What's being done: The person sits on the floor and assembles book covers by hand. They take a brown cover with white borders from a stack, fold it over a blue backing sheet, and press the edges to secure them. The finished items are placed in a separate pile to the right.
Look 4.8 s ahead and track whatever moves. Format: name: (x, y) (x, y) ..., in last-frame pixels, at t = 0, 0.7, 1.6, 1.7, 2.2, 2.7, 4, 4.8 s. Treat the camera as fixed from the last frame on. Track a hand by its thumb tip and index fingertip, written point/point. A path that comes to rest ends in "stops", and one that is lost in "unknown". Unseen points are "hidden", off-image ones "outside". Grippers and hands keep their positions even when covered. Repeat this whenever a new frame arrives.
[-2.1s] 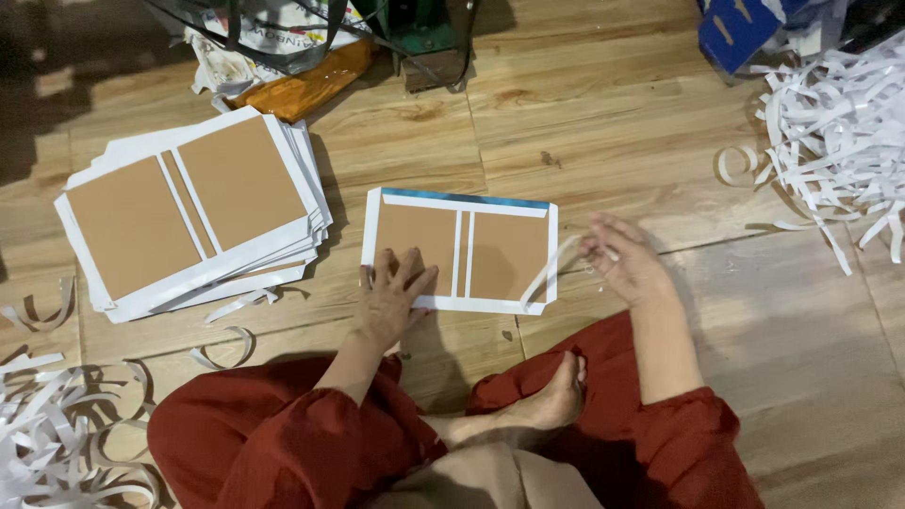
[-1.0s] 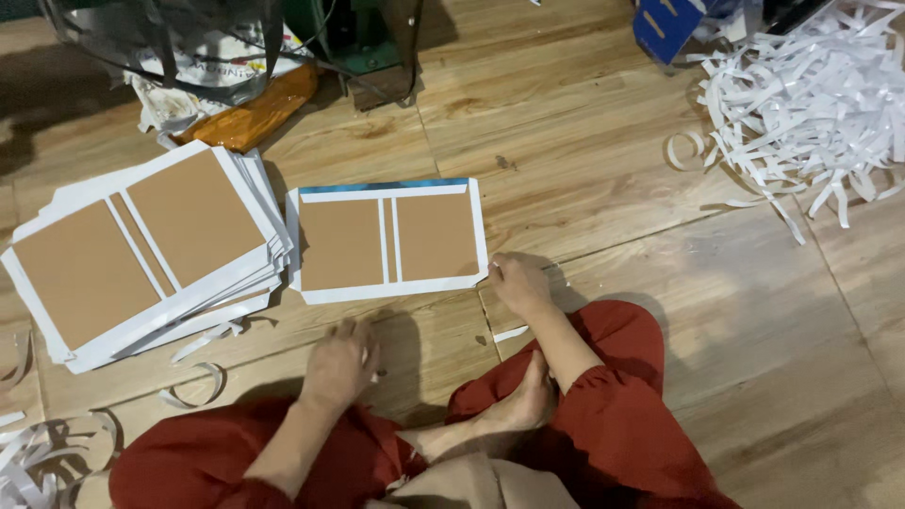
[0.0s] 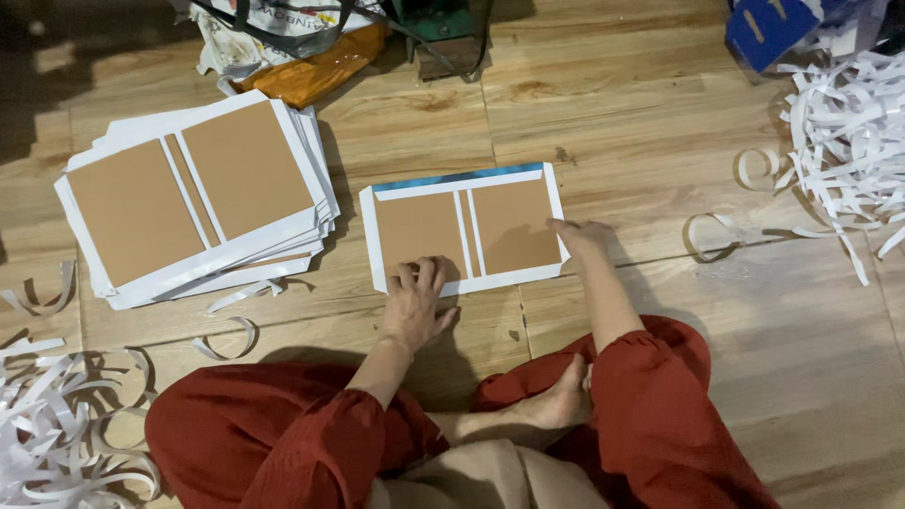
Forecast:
left hand: (450, 314)/(436, 263) (458, 291)/(442, 247) (441, 278)/(440, 254) (440, 277)/(440, 254) (453, 279)/(441, 252) (466, 284)/(460, 238) (466, 339)/(450, 275) (417, 315)/(350, 294)
right hand: (551, 221)/(572, 232) (498, 267)/(509, 230) (534, 233)/(573, 210) (499, 263)/(521, 219) (481, 268)/(484, 248) (474, 276)/(480, 236) (450, 323)/(448, 273) (525, 253)/(566, 243)

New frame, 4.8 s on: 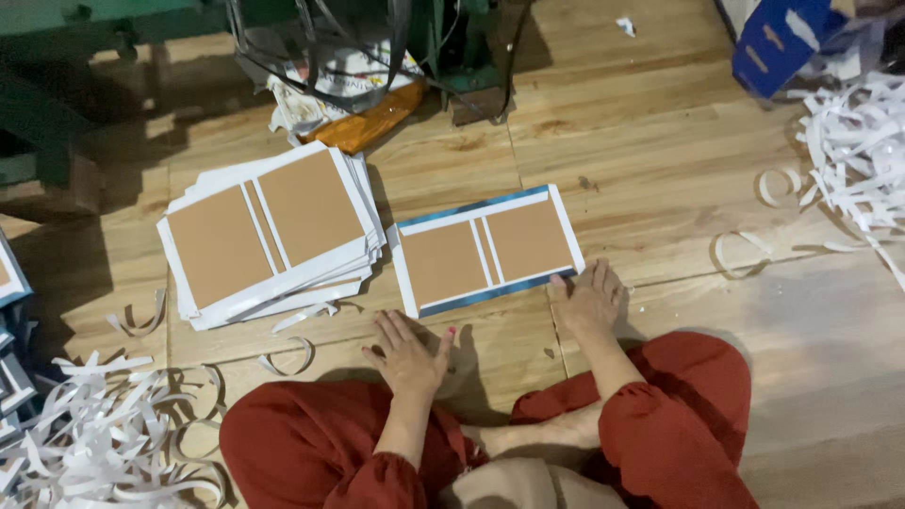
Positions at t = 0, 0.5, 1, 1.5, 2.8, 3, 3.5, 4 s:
brown book cover with white and blue borders: (486, 250) (537, 253) (487, 220) (485, 217) stops
curled white tape backing strip: hidden hidden hidden hidden hidden hidden (464, 286) (758, 217)
left hand: (454, 331)/(392, 313) (505, 346)/(498, 337) (450, 301)/(444, 274) (445, 300)/(458, 278) stops
right hand: (554, 274)/(593, 265) (568, 255)/(591, 261) (533, 238)/(545, 212) (467, 313)/(470, 313) (472, 316)/(477, 314) (470, 312)/(474, 312) (469, 313)/(468, 312) (808, 246)/(790, 250)

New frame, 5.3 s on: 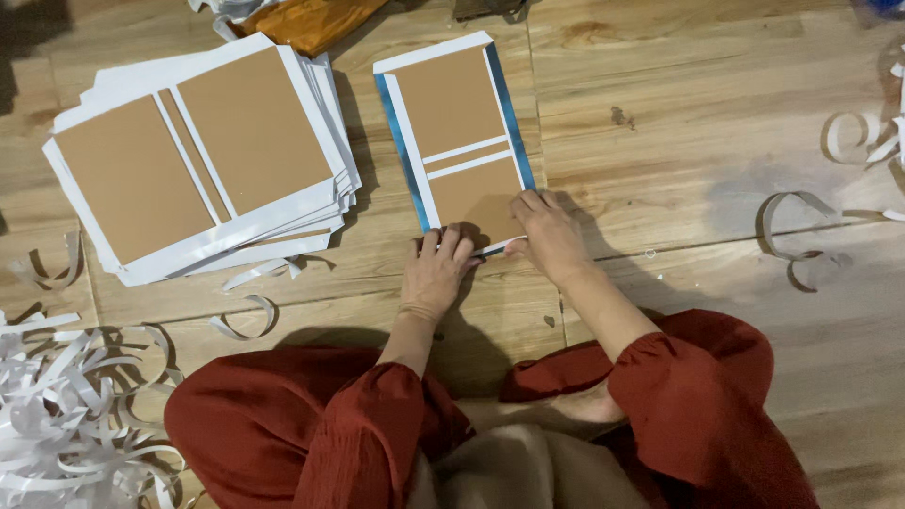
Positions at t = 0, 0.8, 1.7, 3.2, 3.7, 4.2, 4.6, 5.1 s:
brown book cover with white and blue borders: (461, 153) (465, 150) (474, 141) (484, 146) (483, 146) (484, 147) (485, 149) (465, 159)
curled white tape backing strip: hidden hidden hidden hidden (528, 242) (498, 247) (762, 229) (762, 229)
left hand: (476, 263)/(463, 240) (504, 311)/(494, 241) (452, 209)/(429, 191) (447, 244)/(452, 203) (448, 245)/(453, 204) (447, 245)/(452, 204) (446, 250)/(450, 206) (457, 242)/(464, 216)
right hand: (508, 254)/(513, 219) (486, 295)/(499, 239) (508, 258)/(549, 214) (466, 259)/(471, 257) (513, 241)/(512, 234) (496, 245)/(503, 242) (622, 195)/(612, 197) (528, 226)/(553, 207)

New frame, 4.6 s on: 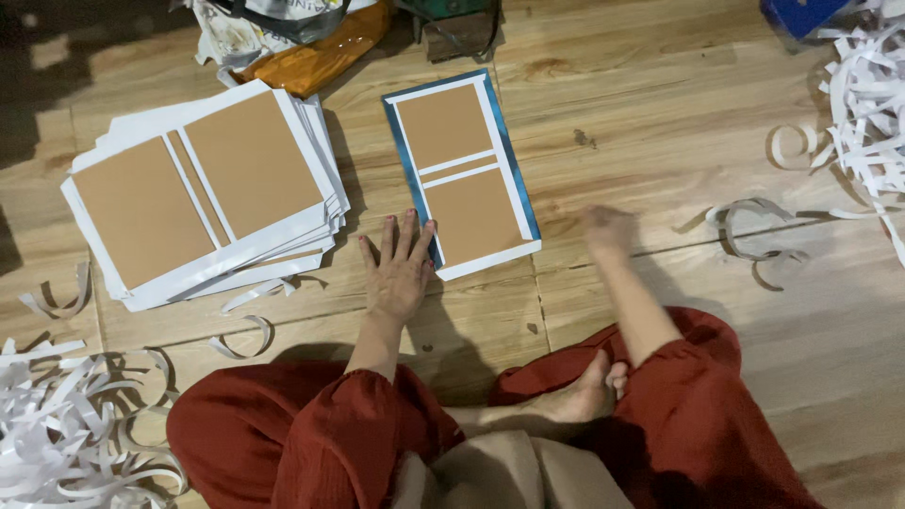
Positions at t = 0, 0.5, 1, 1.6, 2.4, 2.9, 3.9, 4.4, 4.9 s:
brown book cover with white and blue borders: (461, 171) (444, 181) (441, 179) (441, 176) (437, 175) (444, 187) (668, 91) stops
brown book cover with white and blue borders: (198, 189) (198, 189) (198, 189) (198, 189) (198, 189) (198, 189) (224, 204) (478, 186) (472, 187)
left hand: (429, 265)/(431, 224) (439, 257)/(444, 232) (456, 274)/(444, 233) (443, 256)/(441, 239) (453, 309)/(414, 260) (416, 247)/(396, 238) (289, 242)/(293, 214) (432, 264)/(448, 226) (397, 273)/(410, 234)
right hand: (594, 209)/(585, 212) (505, 238)/(527, 220) (481, 266)/(480, 232) (437, 297)/(446, 244) (472, 285)/(508, 244) (502, 241)/(521, 227) (494, 236)/(490, 233) (546, 198)/(576, 183) (421, 279)/(425, 272)

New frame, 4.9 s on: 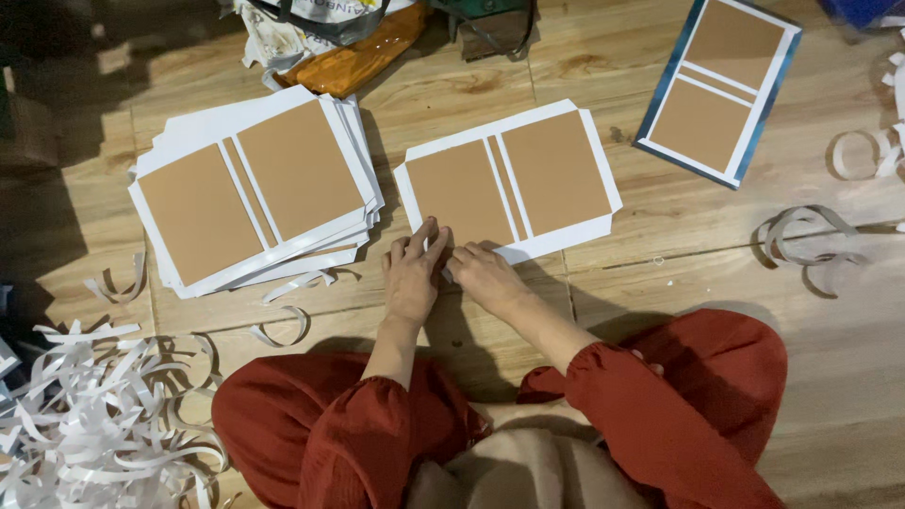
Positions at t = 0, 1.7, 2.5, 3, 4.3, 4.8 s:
brown book cover with white and blue borders: (508, 188) (502, 194) (505, 204) (495, 199) (488, 186) (490, 181)
curled white tape backing strip: hidden (655, 211) (685, 181) stops
left hand: (431, 273)/(445, 234) (432, 270)/(439, 237) (434, 280)/(443, 241) (486, 249)/(482, 228) (482, 250)/(482, 225) (525, 297)/(504, 238)
right hand: (455, 279)/(459, 273) (634, 224)/(635, 226) (587, 232)/(611, 238) (576, 237)/(606, 226) (516, 243)/(516, 216) (506, 253)/(502, 223)

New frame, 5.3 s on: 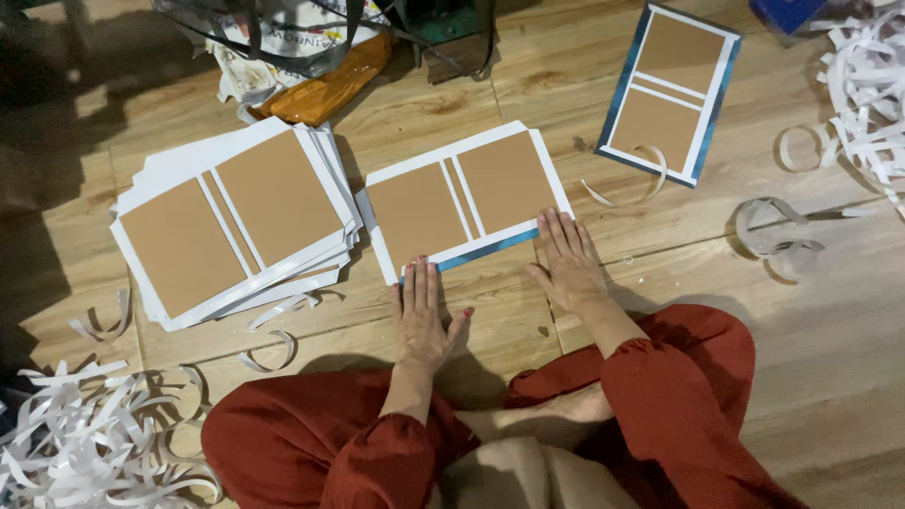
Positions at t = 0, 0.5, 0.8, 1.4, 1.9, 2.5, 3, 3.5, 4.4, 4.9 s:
brown book cover with white and blue borders: (464, 199) (478, 210) (474, 250) (489, 216) (489, 209) (495, 216) (495, 216) (490, 219) (478, 229) (475, 232)
left hand: (470, 312)/(432, 265) (474, 326)/(443, 297) (489, 313)/(475, 285) (434, 305)/(411, 278) (405, 285)/(417, 250) (406, 300)/(419, 257) (409, 298)/(421, 259) (454, 296)/(433, 260) (470, 311)/(437, 265) (458, 274)/(457, 253)
right hand: (524, 267)/(542, 219) (531, 236)/(575, 224) (524, 256)/(562, 251) (533, 182)/(532, 163) (441, 269)/(439, 265) (442, 287)/(438, 287) (446, 288)/(448, 281) (696, 256)/(717, 233) (547, 222)/(594, 223) (555, 227)/(597, 212)

